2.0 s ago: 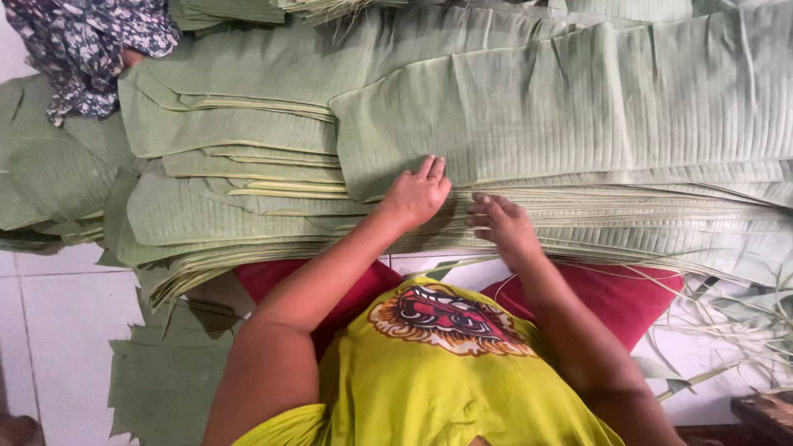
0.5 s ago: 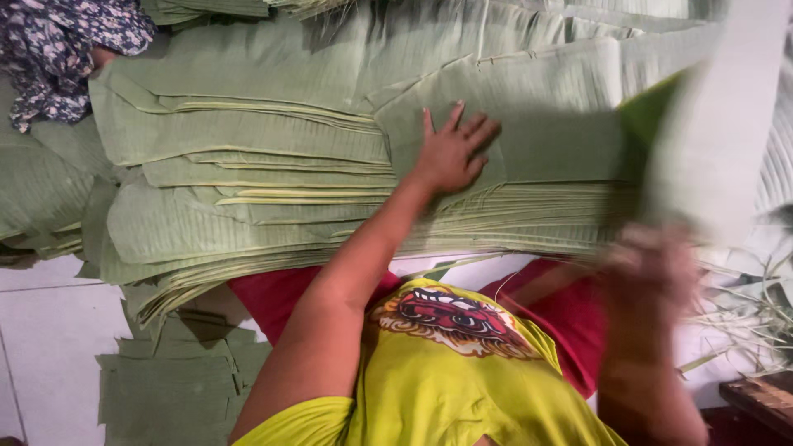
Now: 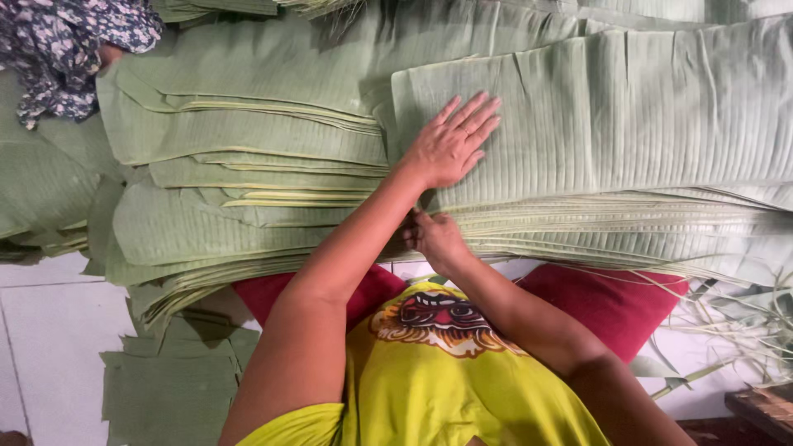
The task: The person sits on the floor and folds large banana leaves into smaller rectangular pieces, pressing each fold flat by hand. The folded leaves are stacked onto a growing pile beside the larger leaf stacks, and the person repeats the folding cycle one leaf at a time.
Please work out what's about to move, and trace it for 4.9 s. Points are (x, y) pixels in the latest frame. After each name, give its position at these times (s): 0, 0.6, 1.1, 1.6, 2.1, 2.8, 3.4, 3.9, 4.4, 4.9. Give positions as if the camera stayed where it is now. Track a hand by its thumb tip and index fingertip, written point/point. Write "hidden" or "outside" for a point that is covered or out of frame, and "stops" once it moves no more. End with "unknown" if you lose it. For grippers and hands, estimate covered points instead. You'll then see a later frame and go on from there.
long banana leaf, worked into rectangular pieces: (582, 114) (587, 118) (599, 120) (601, 127) (565, 114) (575, 114) (576, 130) (552, 132) (537, 129) (526, 124)
left hand: (482, 156)/(498, 117) (470, 161)/(487, 136) (481, 178)/(498, 164) (445, 56)/(433, 22) (470, 152)/(482, 119) (480, 178)/(496, 161) (432, 60)/(413, 26) (469, 156)/(483, 125) (468, 153)/(478, 121) (492, 169)/(508, 152)
right hand: (413, 213)/(407, 218) (545, 277)/(541, 268) (565, 194)/(559, 201) (459, 214)/(450, 225) (470, 280)/(470, 276) (530, 183)/(530, 194) (474, 230)/(458, 245) (417, 232)/(429, 250) (559, 291)/(560, 290) (558, 181)/(550, 186)

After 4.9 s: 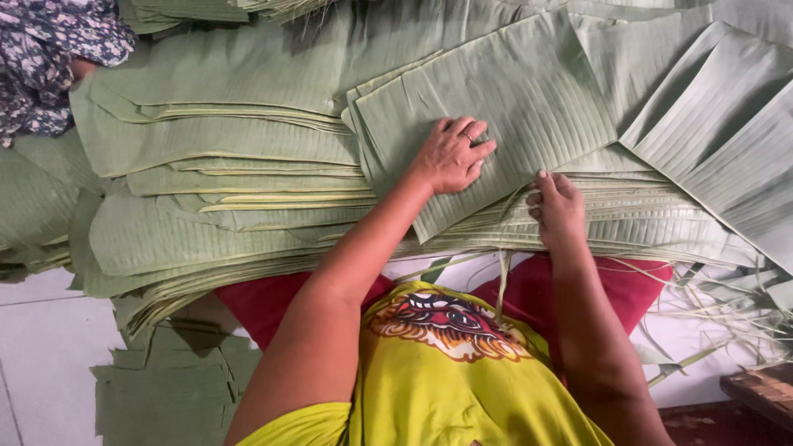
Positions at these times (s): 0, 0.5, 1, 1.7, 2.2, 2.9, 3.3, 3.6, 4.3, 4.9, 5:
long banana leaf, worked into rectangular pieces: (508, 118) (545, 136) (499, 133) (494, 136) (505, 130) (515, 148) (570, 170) (561, 174) (561, 171) (508, 113) (510, 113)
narrow rectangular banana leaf piece: hidden hidden hidden hidden hidden (431, 142) (426, 136) (328, 120) (293, 130) stops
left hand: (476, 165)/(491, 147) (481, 165)/(497, 134) (434, 79)/(419, 40) (462, 152)/(475, 124) (480, 159)/(482, 122) (392, 116)/(435, 106) (389, 83)/(391, 78) (296, 65)/(281, 64) (475, 118)/(465, 81) (459, 141)/(467, 109) (458, 140)/(467, 108)
right hand: (543, 174)/(536, 179) (650, 195)/(649, 191) (445, 226)/(440, 239) (534, 270)/(529, 281) (562, 180)/(543, 189) (450, 188)/(447, 195) (436, 218)/(437, 224) (460, 242)/(456, 243) (543, 224)/(537, 237) (468, 225)/(468, 225) (440, 252)/(436, 259)

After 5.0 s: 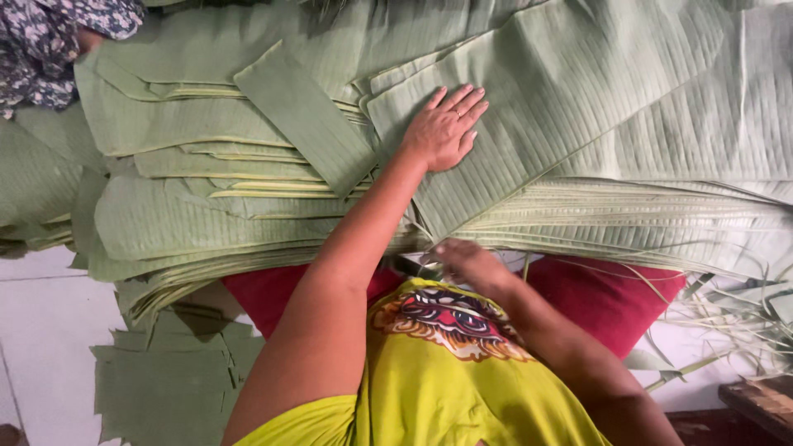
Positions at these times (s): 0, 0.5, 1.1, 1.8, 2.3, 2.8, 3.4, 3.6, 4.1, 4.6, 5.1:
long banana leaf, worked into rectangular pieces: (527, 109) (519, 108) (520, 105) (544, 140) (486, 126) (482, 116) (493, 138) (500, 153) (444, 144) stops
left hand: (472, 135)/(483, 102) (471, 133)/(480, 101) (483, 154)/(499, 135) (476, 122)/(481, 76) (468, 127)/(476, 96) (481, 149)/(500, 130) (489, 152)/(503, 126) (471, 123)/(491, 84) (471, 136)/(473, 100) (474, 142)/(477, 111) (478, 145)/(478, 120)
right hand: (446, 248)/(441, 254) (566, 301)/(562, 288) (555, 165)/(549, 167) (598, 257)/(589, 265) (460, 266)/(459, 264) (567, 183)/(573, 168) (596, 194)/(588, 197) (568, 259)/(560, 261) (479, 255)/(482, 259) (552, 178)/(561, 178) (499, 119)/(502, 111)

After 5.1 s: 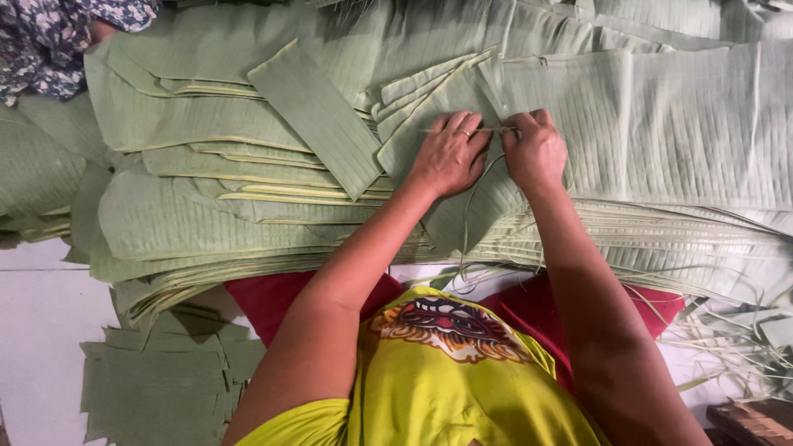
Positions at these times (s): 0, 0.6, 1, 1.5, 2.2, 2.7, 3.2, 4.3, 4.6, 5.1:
long banana leaf, worked into rectangular pieces: (452, 151) (454, 149) (454, 147) (456, 150) (458, 152) (468, 170) (538, 145) outside outside outside
left hand: (484, 157)/(486, 132) (484, 155)/(486, 126) (484, 155)/(487, 123) (448, 163)/(434, 155) (413, 184)/(394, 170) (420, 185)/(408, 173) (437, 176)/(430, 140) outside unknown
right hand: (506, 132)/(510, 124) (500, 119)/(504, 112) (499, 120)/(502, 120) (706, 236)/outside (501, 162)/(511, 152) (510, 200)/(506, 195) (518, 186)/(527, 162) (539, 316)/(537, 265) (562, 313)/(554, 277) (686, 316)/(700, 295)

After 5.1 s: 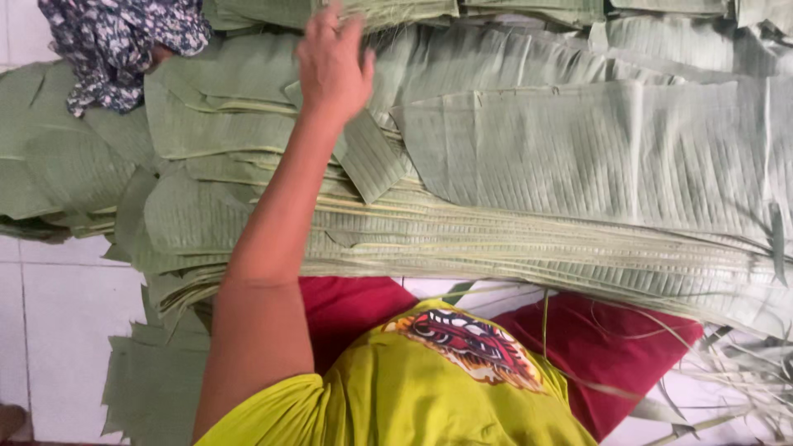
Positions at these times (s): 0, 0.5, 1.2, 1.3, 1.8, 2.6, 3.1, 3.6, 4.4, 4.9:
narrow rectangular banana leaf piece: (362, 149) (337, 124) (30, 355) (50, 376) hidden hidden hidden hidden hidden hidden
long banana leaf with a tapered end: (607, 152) (607, 152) (586, 147) (584, 148) (592, 147) (635, 177) (630, 171) (595, 149) (651, 190) (595, 138)
left hand: (371, 55)/(359, 17) (389, 192)/(392, 160) (113, 344)/(84, 335) (162, 359)/(141, 350) (284, 256)/(276, 243) (476, 158)/(478, 131) (470, 144)/(474, 117) (478, 175)/(488, 151) (476, 178)/(481, 139) (429, 111)/(416, 82)
right hand: (710, 350)/(724, 328) (597, 234)/(589, 227) (565, 192)/(561, 200) (564, 191)/(561, 198) (551, 190)/(549, 196) (553, 240)/(548, 233) (592, 238)/(581, 237) (504, 223)/(495, 223) (625, 291)/(619, 287) (470, 217)/(462, 222)

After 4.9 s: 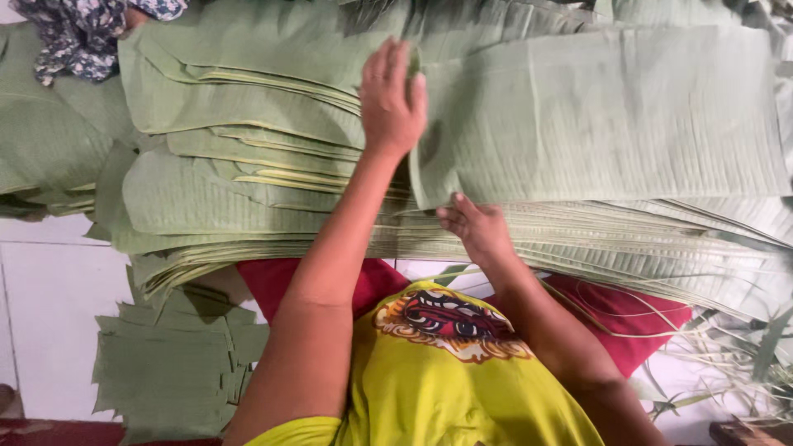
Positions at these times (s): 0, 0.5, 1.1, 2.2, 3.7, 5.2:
long banana leaf with a tapered end: (595, 118) (574, 118) (611, 178) (513, 115) (456, 127) (568, 149)
left hand: (425, 86)/(411, 55) (477, 161)/(491, 136) (478, 162)/(478, 127) (476, 161)/(486, 130) (453, 118)/(450, 88) (491, 153)/(488, 135)
right hand: (464, 198)/(456, 204) (549, 188)/(544, 192) (597, 267)/(595, 266) (563, 171)/(557, 174) (460, 204)/(460, 215) (458, 225)/(448, 230)

